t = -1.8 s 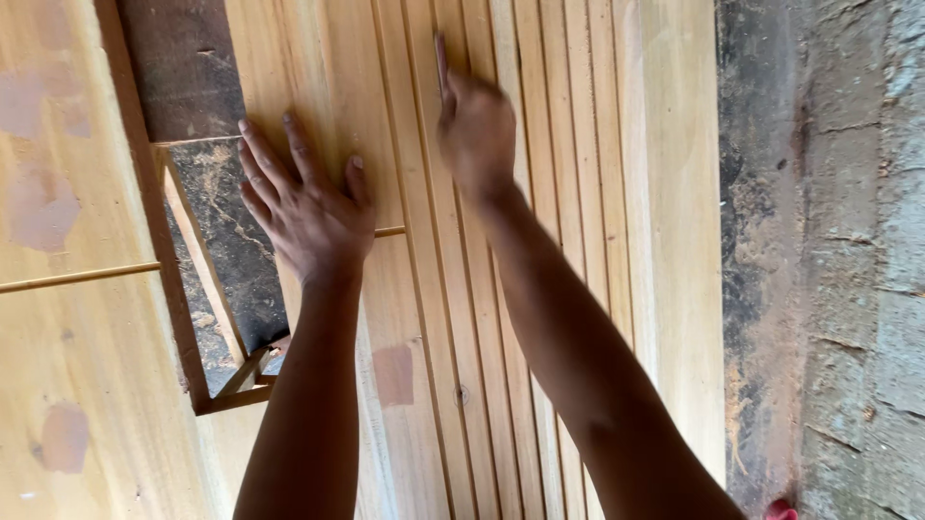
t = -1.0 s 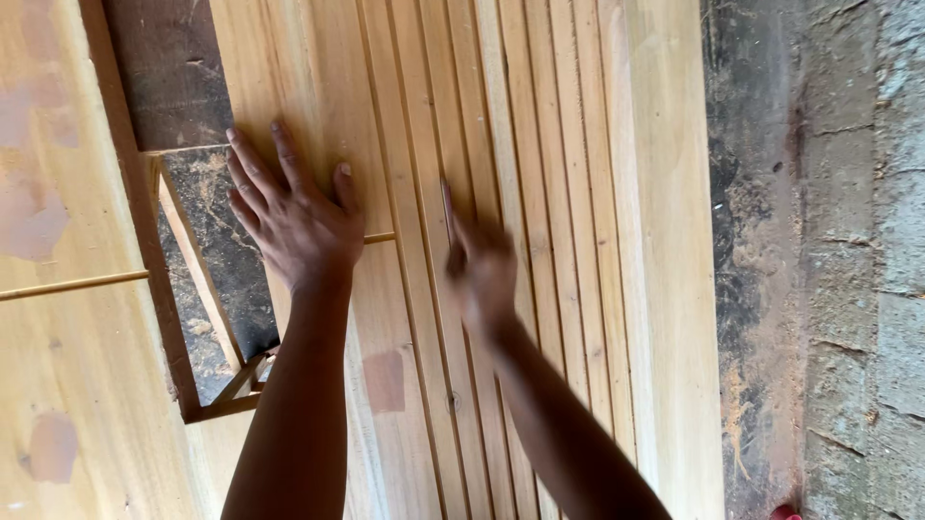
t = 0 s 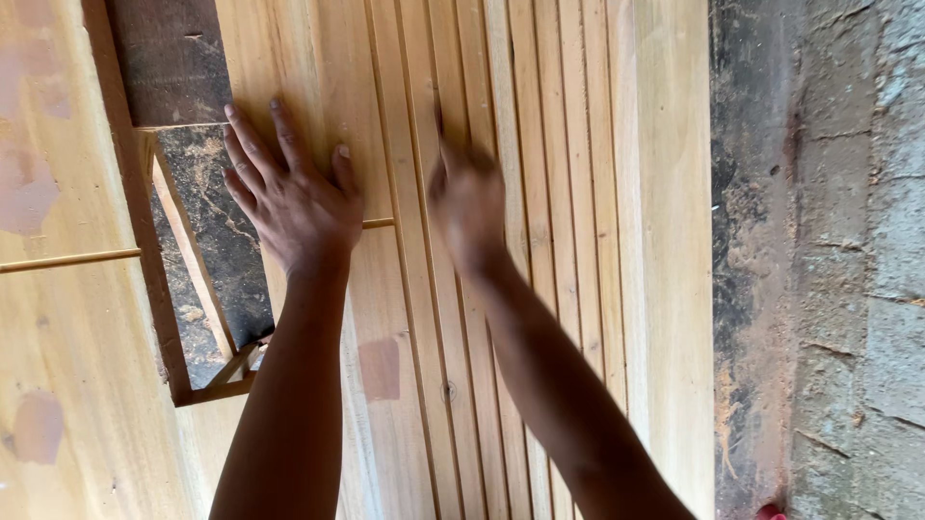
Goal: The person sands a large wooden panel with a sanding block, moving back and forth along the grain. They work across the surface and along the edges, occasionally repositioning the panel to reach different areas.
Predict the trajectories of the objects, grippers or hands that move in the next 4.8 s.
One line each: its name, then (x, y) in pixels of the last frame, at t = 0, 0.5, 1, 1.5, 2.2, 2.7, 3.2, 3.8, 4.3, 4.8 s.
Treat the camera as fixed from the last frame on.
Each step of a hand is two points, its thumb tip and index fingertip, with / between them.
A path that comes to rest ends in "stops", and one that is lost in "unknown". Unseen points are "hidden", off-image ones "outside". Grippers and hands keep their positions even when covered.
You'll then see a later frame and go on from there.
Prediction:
folded reddish-brown sandpaper strip: (441, 133) (449, 218) (446, 102) (467, 306) (479, 360) (503, 352) (503, 332) (490, 177) (482, 181) (477, 165)
left hand: (337, 143)/(269, 99) (335, 140)/(265, 96) (339, 140)/(267, 98) (345, 149)/(273, 102) (398, 229)/(336, 173) (399, 228)/(339, 172) (398, 220)/(337, 162) stops
right hand: (455, 179)/(440, 145) (453, 239)/(443, 199) (458, 141)/(445, 118) (481, 328)/(466, 294) (494, 371)/(484, 345) (511, 369)/(511, 351) (515, 322)/(503, 289) (502, 198)/(491, 163) (493, 211)/(484, 180) (493, 175)/(474, 141)

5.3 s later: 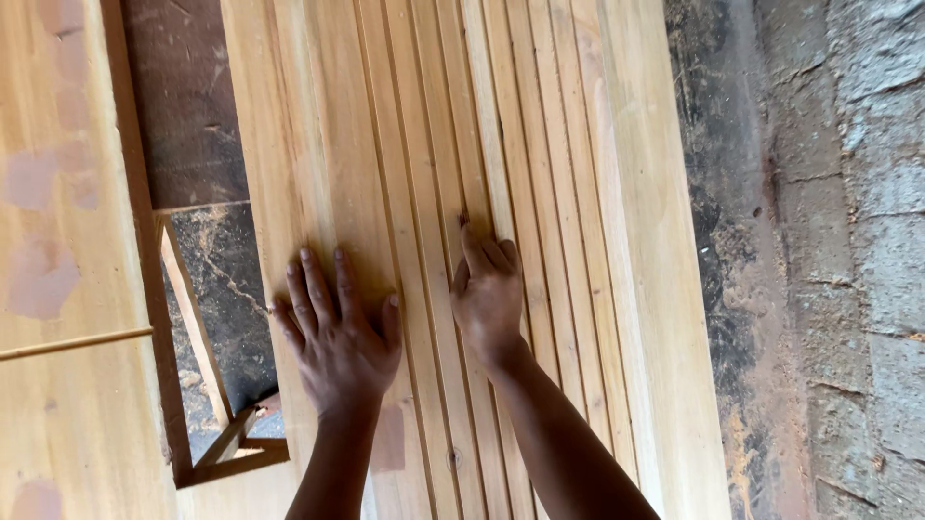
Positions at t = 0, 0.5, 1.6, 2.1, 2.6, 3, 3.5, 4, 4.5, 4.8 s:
folded reddish-brown sandpaper strip: (464, 231) (450, 157) (461, 221) (451, 174) (460, 209) (457, 201) (460, 208) (457, 168) (459, 184) (454, 164)
right hand: (473, 241)/(463, 209) (461, 175)/(452, 136) (479, 241)/(460, 200) (467, 187)/(451, 141) (474, 204)/(454, 166) (478, 218)/(459, 183) (475, 217)/(459, 183) (474, 186)/(457, 152) (473, 195)/(456, 169) (478, 172)/(462, 142)

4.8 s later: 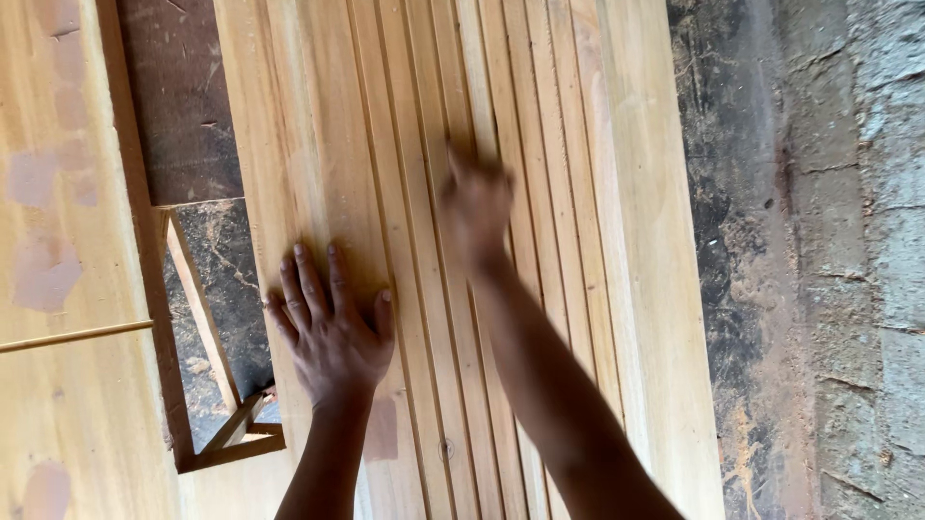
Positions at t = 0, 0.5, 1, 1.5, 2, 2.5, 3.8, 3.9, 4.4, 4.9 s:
folded reddish-brown sandpaper strip: (449, 156) (477, 362) (500, 366) (489, 261) (469, 104) (481, 181) (511, 374) (507, 339) (493, 241) (501, 328)
right hand: (473, 164)/(458, 133) (485, 369)/(477, 345) (511, 380)/(504, 361) (500, 262)/(486, 228) (479, 106)/(465, 74) (496, 203)/(483, 174) (522, 367)/(511, 342) (520, 349)/(508, 324) (508, 262)/(499, 235) (513, 329)/(507, 328)

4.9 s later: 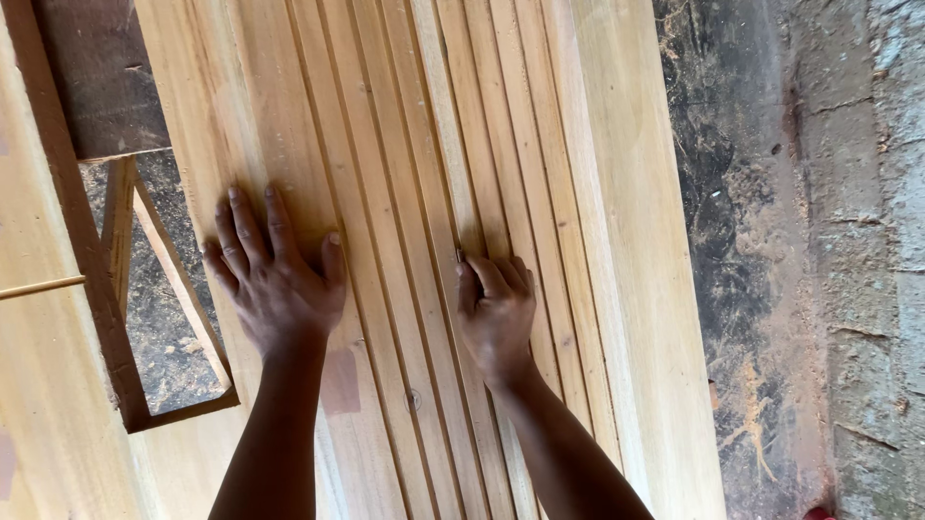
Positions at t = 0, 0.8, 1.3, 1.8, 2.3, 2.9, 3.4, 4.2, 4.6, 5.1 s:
folded reddish-brown sandpaper strip: (460, 263) (443, 182) (437, 161) (428, 120) (458, 274) (447, 208) (447, 202) (508, 335) (503, 330) (492, 286)
right hand: (472, 263)/(466, 262) (458, 190)/(450, 190) (452, 157)/(446, 151) (439, 121)/(435, 104) (474, 315)/(464, 280) (468, 271)/(447, 233) (463, 259)/(456, 225) (527, 369)/(517, 337) (522, 363)/(509, 332) (516, 331)/(503, 303)

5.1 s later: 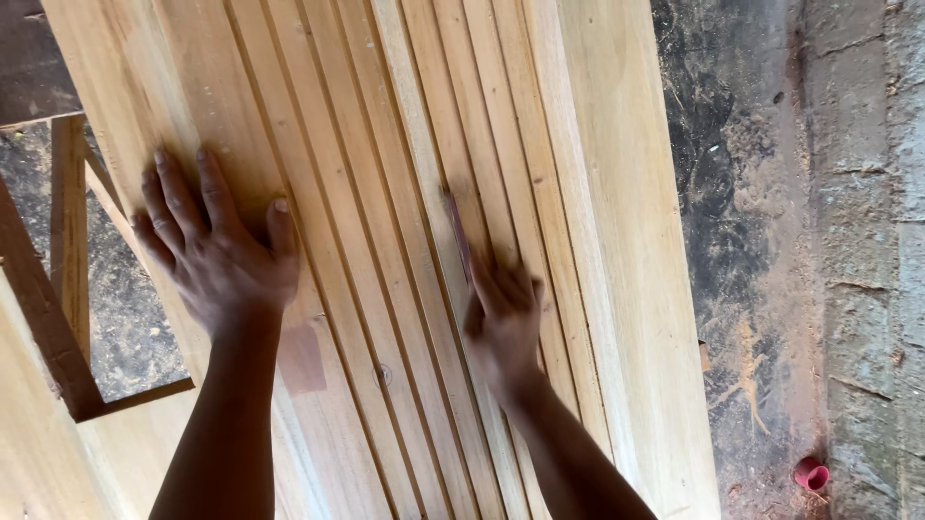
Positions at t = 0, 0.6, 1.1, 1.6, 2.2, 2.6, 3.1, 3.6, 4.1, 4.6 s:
folded reddish-brown sandpaper strip: (461, 243) (468, 281) (465, 272) (468, 279) (435, 162) (438, 189) (424, 164) (444, 237) (447, 212) (453, 248)
left hand: (272, 188)/(196, 139) (277, 189)/(198, 140) (278, 190)/(196, 142) (276, 193)/(196, 144) (269, 191)/(186, 141) (329, 193)/(290, 162) (423, 177)/(407, 168) (439, 237)/(440, 246) (437, 213)/(434, 205) (451, 245)/(449, 241)
right hand: (489, 292)/(474, 262) (485, 312)/(475, 282) (485, 330)/(471, 301) (481, 301)/(466, 266) (454, 230)/(444, 192) (513, 166)/(537, 125) (502, 134)/(539, 87) stops

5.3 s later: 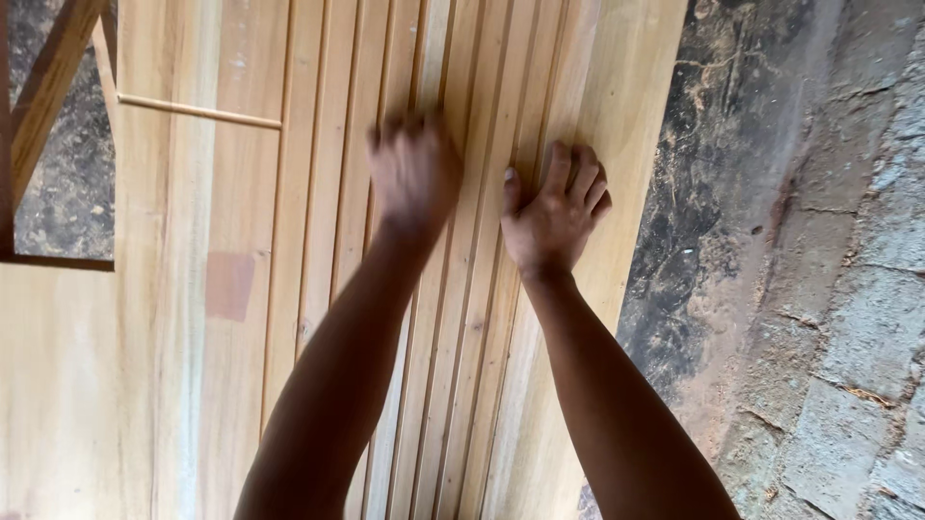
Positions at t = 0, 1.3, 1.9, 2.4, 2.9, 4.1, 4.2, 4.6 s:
folded reddish-brown sandpaper strip: (441, 123) (441, 98) (442, 62) (410, 239) stops
left hand: (437, 139)/(433, 136) (438, 78)/(441, 70) (440, 76)/(434, 43) (418, 336)/(397, 334) (393, 347)/(381, 340) (382, 331)/(378, 314) (380, 336)/(376, 316) (396, 213)/(369, 171)

